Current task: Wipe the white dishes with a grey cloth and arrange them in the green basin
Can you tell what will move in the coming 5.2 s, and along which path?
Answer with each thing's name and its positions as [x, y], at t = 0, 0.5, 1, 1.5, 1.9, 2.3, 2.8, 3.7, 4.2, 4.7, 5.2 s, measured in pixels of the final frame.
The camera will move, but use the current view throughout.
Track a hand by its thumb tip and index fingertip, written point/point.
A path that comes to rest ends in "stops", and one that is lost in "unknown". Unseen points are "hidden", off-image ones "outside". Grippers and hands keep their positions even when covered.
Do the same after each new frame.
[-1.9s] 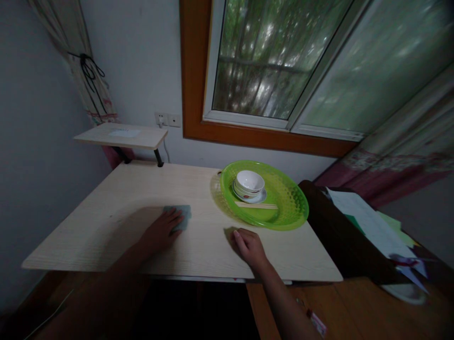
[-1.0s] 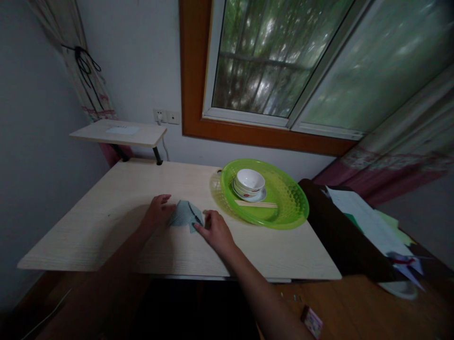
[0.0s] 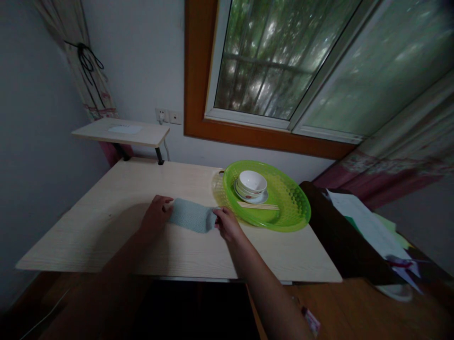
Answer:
grey cloth: [192, 215] [185, 214] [182, 212] [183, 211] [182, 209] [201, 196] [223, 185] stops
left hand: [173, 206]/[173, 201] [184, 215]/[179, 201] [172, 211]/[173, 202] [178, 221]/[181, 218] [180, 226]/[181, 213] [191, 193]/[187, 187] [208, 176]/[206, 172] [225, 185]/[225, 180] [225, 183]/[224, 177] [217, 189]/[214, 181] [190, 242]/[196, 215]

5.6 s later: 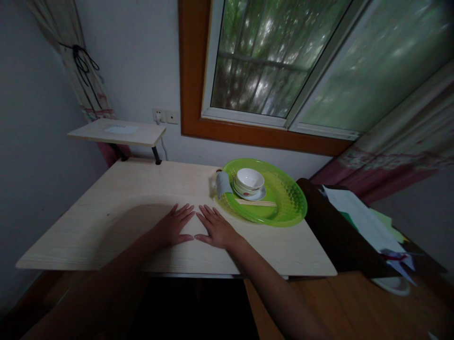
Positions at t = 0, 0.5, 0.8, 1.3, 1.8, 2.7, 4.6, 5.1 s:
grey cloth: [223, 183] [223, 183] [223, 183] [223, 183] [223, 183] [200, 186] [188, 224] [188, 224]
green plastic basin: [263, 193] [263, 193] [263, 193] [263, 193] [263, 193] [238, 196] [201, 205] [201, 205]
small white bowl: [250, 178] [250, 178] [250, 178] [250, 178] [250, 178] [229, 180] [194, 185] [196, 183]
left hand: [192, 239]/[196, 214] [193, 238]/[196, 214] [192, 238]/[196, 214] [191, 230]/[195, 212] [203, 192]/[217, 185] [194, 194]/[203, 190] [182, 180]/[183, 177] [186, 172]/[186, 176]
right hand: [197, 240]/[196, 214] [197, 240]/[197, 214] [197, 240]/[197, 214] [199, 234]/[196, 213] [259, 190]/[253, 185] [267, 193]/[266, 188] [203, 188]/[205, 184] [210, 185]/[207, 183]

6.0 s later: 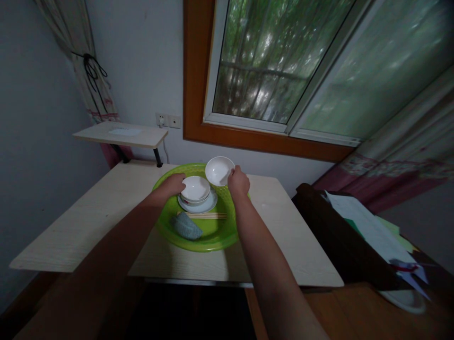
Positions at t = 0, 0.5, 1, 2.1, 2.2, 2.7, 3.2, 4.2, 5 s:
grey cloth: [187, 227] [187, 227] [187, 227] [187, 227] [187, 227] [187, 227] [187, 227] [187, 227] [172, 206]
small white bowl: [220, 172] [219, 176] [217, 181] [217, 184] [217, 185] [215, 184] [218, 190] [223, 195] [223, 195]
wide white bowl: [195, 189] [191, 185] [190, 192] [206, 215] [207, 214] [206, 209] [206, 216] [201, 225] [201, 225]
left hand: [182, 185]/[186, 182] [179, 178]/[183, 174] [191, 177]/[193, 178] [205, 198]/[203, 201] [205, 197]/[203, 200] [204, 195]/[203, 196] [207, 200]/[201, 202] [160, 169]/[161, 168] unknown
right hand: [234, 171]/[234, 172] [233, 174]/[233, 173] [231, 177]/[231, 177] [231, 184]/[232, 182] [231, 185]/[231, 184] [232, 183]/[232, 183] [222, 177]/[225, 177] [186, 193]/[188, 194] [175, 199]/[175, 195]

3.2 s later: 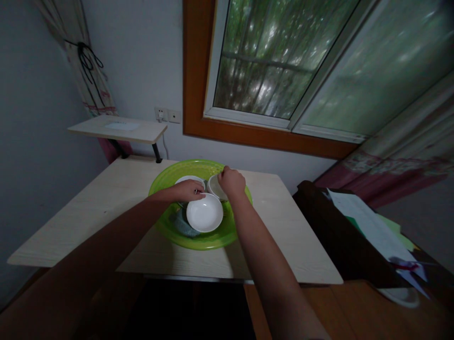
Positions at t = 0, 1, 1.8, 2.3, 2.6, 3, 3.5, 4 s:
grey cloth: [184, 225] [184, 225] [171, 203] [183, 193] [158, 191] [122, 190] [104, 191] [104, 188]
green plastic basin: [201, 205] [201, 205] [195, 203] [192, 203] [161, 200] [121, 197] [96, 200] [96, 200]
small white bowl: [218, 187] [223, 193] [223, 193] [217, 197] [193, 192] [159, 187] [142, 189] [140, 190]
wide white bowl: [205, 213] [200, 222] [200, 222] [194, 219] [167, 217] [129, 213] [104, 217] [98, 215]
left hand: [206, 197]/[200, 199] [158, 165]/[160, 164] unknown
right hand: [222, 173]/[225, 174] [185, 190]/[187, 190] [173, 196]/[173, 191] [233, 176]/[231, 169] [251, 201]/[252, 190] [249, 214]/[247, 203] [248, 215]/[245, 207] [248, 215]/[245, 207]

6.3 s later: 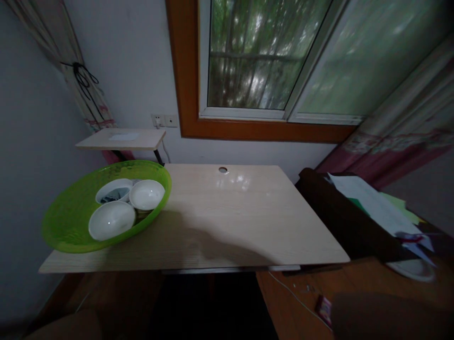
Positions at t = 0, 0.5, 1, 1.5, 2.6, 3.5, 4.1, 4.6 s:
grey cloth: [115, 195] [115, 195] [115, 195] [115, 195] [115, 195] [117, 195] [178, 184] [215, 184]
green plastic basin: [108, 206] [108, 206] [108, 206] [108, 206] [108, 206] [110, 206] [176, 195] [203, 192]
small white bowl: [148, 195] [148, 195] [148, 195] [148, 195] [148, 195] [149, 191] [200, 197] [183, 191]
wide white bowl: [112, 220] [112, 220] [112, 220] [112, 220] [112, 220] [113, 219] [166, 208] [206, 205]

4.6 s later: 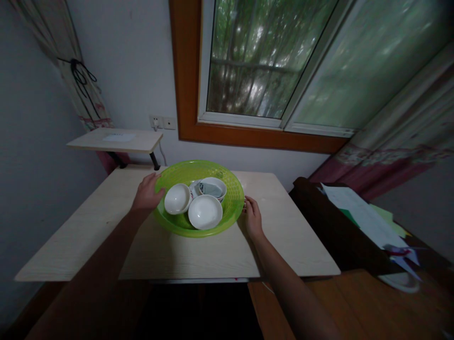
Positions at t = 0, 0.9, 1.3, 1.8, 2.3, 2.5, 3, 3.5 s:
grey cloth: [211, 190] [206, 189] [203, 173] [198, 175] [195, 165] [194, 174] [198, 178] [197, 177]
left hand: [165, 188]/[162, 176] [168, 178]/[176, 169] [197, 172]/[198, 173] [194, 173]/[192, 172] [190, 168]/[187, 168] [190, 170]/[187, 169] [190, 172]/[188, 171] [191, 170]/[187, 165]
right hand: [248, 202]/[245, 197] [210, 192]/[210, 188] [204, 170]/[202, 171] [201, 176]/[201, 168] [209, 165]/[205, 164] [210, 164]/[204, 166] [204, 171]/[202, 171] [206, 170]/[211, 168]

